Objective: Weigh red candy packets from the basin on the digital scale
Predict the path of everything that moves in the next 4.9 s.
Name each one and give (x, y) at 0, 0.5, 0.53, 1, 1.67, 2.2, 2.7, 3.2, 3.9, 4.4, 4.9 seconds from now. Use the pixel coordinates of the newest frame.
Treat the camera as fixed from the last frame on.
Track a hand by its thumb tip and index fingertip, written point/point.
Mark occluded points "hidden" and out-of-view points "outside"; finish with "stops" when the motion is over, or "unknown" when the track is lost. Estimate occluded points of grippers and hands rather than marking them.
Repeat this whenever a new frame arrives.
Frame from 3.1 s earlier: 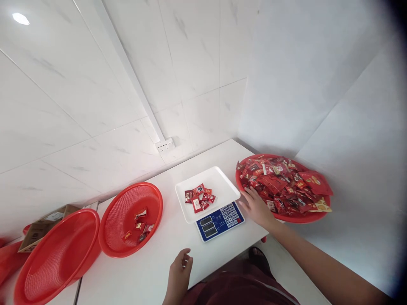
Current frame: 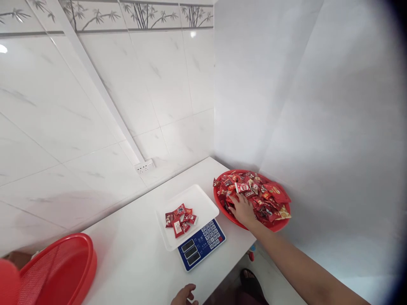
red plastic colander basket: (58, 273) (58, 273) (58, 273) (58, 273) (58, 273) (72, 272) (103, 271) (111, 271) stops
small bunch of red candy packets: (174, 224) (174, 224) (174, 224) (174, 224) (174, 224) (174, 224) (174, 224) (172, 224) (159, 222) (117, 269) (117, 269)
right hand: (232, 205)/(231, 196) (229, 207)/(228, 200) (230, 207)/(228, 200) (229, 204)/(229, 203) (228, 206)/(221, 199) (234, 210)/(231, 203) stops

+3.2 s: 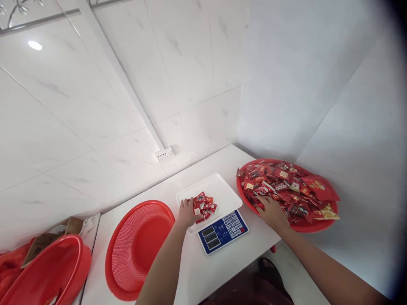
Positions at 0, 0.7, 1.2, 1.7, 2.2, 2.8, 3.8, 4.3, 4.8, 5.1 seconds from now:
small bunch of red candy packets: (192, 209) (179, 206) (144, 242) stops
handful of red candy packets: (205, 205) (205, 205) (207, 204) (208, 203) (168, 213) (156, 248) stops
red candy packet with white label: hidden hidden hidden hidden hidden (262, 186) (200, 195) stops
small dark red candy packet: hidden hidden hidden hidden hidden hidden (192, 255) (208, 253) (200, 204) (200, 204)
left hand: (202, 216)/(192, 198) (179, 215)/(182, 204) (213, 214)/(207, 197) (214, 206)/(213, 200) (172, 210)/(172, 208) (200, 221)/(196, 214) (189, 255)/(188, 256) (205, 256)/(205, 257) (202, 256)/(200, 253) (208, 259)/(205, 255)
right hand: (259, 204)/(256, 196) (259, 204)/(256, 196) (259, 204)/(255, 197) (259, 204)/(255, 197) (259, 204)/(255, 197) (261, 190)/(263, 187) (214, 206)/(215, 204) (208, 254)/(209, 257) (234, 209)/(231, 199) (279, 212)/(275, 203)

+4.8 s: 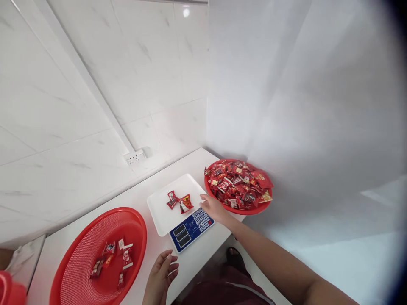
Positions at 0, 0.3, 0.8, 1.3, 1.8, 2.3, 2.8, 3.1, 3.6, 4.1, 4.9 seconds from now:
small orange-red candy packet: hidden hidden hidden hidden hidden hidden (202, 203) (192, 206) (178, 209) (162, 209) (162, 209)
red candy packet with black lettering: hidden hidden hidden hidden hidden hidden (208, 211) (187, 238) (167, 253) (170, 262) (188, 278)
large dark red candy packet: hidden hidden hidden hidden hidden hidden (208, 196) (181, 224) (163, 238) (168, 243) (194, 258)
left hand: (171, 253)/(170, 251) (177, 255)/(175, 253) (181, 257)/(178, 256) (180, 251)/(178, 251) (178, 247)/(179, 247) (175, 248)/(176, 248) (180, 222)/(184, 217) (179, 221)/(185, 221) (162, 234)/(166, 237) (167, 240)/(173, 241) (191, 258)/(195, 261)
right hand: (201, 204)/(199, 196) (236, 202)/(234, 195) (238, 189)/(246, 178) (239, 190)/(236, 186) (233, 192)/(232, 187) (233, 184)/(234, 186) (207, 198)/(204, 197) (183, 231)/(178, 225) (174, 203)/(174, 200) (175, 196)/(175, 192) (189, 255)/(195, 261)

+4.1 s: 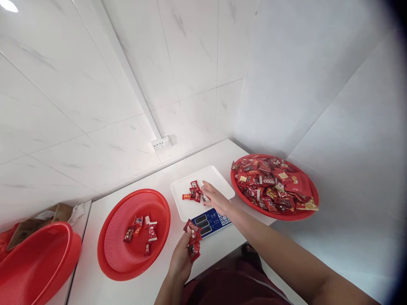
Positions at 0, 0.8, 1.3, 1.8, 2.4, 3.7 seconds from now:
orange-red candy packet: hidden hidden (206, 253) (209, 245) (209, 233) (198, 207)
red candy packet with black lettering: (194, 247) (212, 267) (201, 267) (204, 264) (205, 254) (211, 254)
large dark red candy packet: (192, 230) (219, 250) (222, 249) (230, 246) (224, 244) (215, 251)
left hand: (191, 227)/(196, 229) (216, 250)/(219, 253) (207, 245)/(203, 238) (208, 245)/(204, 236) (205, 236)/(203, 231) (216, 260)/(210, 237)
right hand: (201, 186)/(200, 182) (214, 247)/(219, 253) (217, 241)/(218, 244) (222, 239)/(219, 238) (210, 231)/(212, 237) (207, 252)/(201, 251)

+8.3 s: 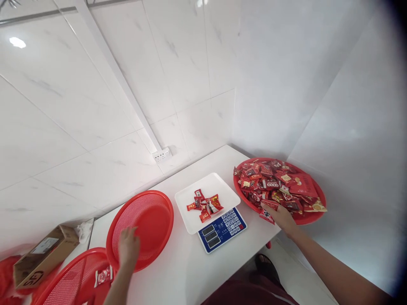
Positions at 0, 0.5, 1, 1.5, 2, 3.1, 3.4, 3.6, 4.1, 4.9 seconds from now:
red candy packet with white label: (198, 194) (198, 194) (198, 194) (198, 194) (198, 194) (198, 194) (212, 195) (209, 197) (165, 222) (165, 222)
red and gold candy packet: (215, 203) (215, 203) (215, 203) (215, 203) (210, 199) (142, 223) stops
small dark red candy packet: (198, 202) (197, 202) (184, 204) (170, 212) (155, 220) stops
small orange-red candy packet: (191, 207) (188, 205) (185, 204) (176, 210) (167, 218) stops
orange-red candy packet: (205, 216) (205, 216) (205, 216) (205, 216) (207, 203) (137, 233) stops
red candy packet with black lettering: (266, 216) (270, 217) (271, 219) (271, 218) (272, 217) (271, 217) (272, 216) (272, 216) (269, 217) (219, 248)
large dark red candy packet: (270, 206) (271, 206) (273, 208) (272, 207) (273, 206) (272, 207) (273, 206) (272, 207) (271, 206) (214, 239)
left hand: (136, 234)/(141, 226) (208, 213)/(204, 203) (189, 202)/(187, 203) (196, 211)/(187, 198) (215, 201)/(207, 194) (202, 204)/(206, 195) (211, 199)/(209, 195) (205, 202)/(204, 197) (166, 209)/(159, 202) (218, 236)/(218, 232)
right hand: (261, 203)/(262, 206) (263, 204)/(262, 208) (263, 206)/(263, 208) (263, 205)/(263, 210) (264, 204)/(262, 205) (263, 204)/(262, 205) (264, 204)/(262, 204) (264, 203)/(262, 204) (263, 204)/(263, 208) (220, 236)/(221, 240)

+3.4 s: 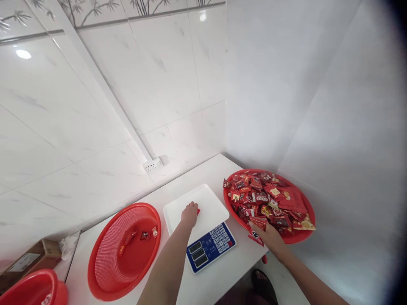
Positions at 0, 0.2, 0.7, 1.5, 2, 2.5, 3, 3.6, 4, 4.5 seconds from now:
red candy packet with white label: (197, 211) (193, 215) (125, 256) stops
red candy packet with black lettering: (256, 237) (257, 237) (254, 238) (196, 276) (190, 225) (177, 206) stops
large dark red candy packet: (259, 225) (259, 225) (258, 225) (194, 263) (178, 263) (204, 284) (206, 281) (204, 282) (206, 282) (203, 281)
left hand: (199, 213)/(198, 209) (193, 217)/(193, 211) (151, 225)/(144, 217) (197, 261)/(200, 255) (180, 262)/(180, 258) (209, 289)/(205, 287) (209, 283)/(203, 288) (201, 277)/(203, 291) (196, 270)/(200, 291) (193, 270)/(198, 289)
right hand: (250, 222)/(249, 222) (250, 221)/(249, 221) (250, 222)/(250, 225) (200, 260)/(203, 264) (201, 224)/(201, 230) (204, 279)/(208, 284) (206, 278)/(212, 279) (203, 277)/(209, 281) (204, 278)/(211, 283) (204, 281)/(211, 288)

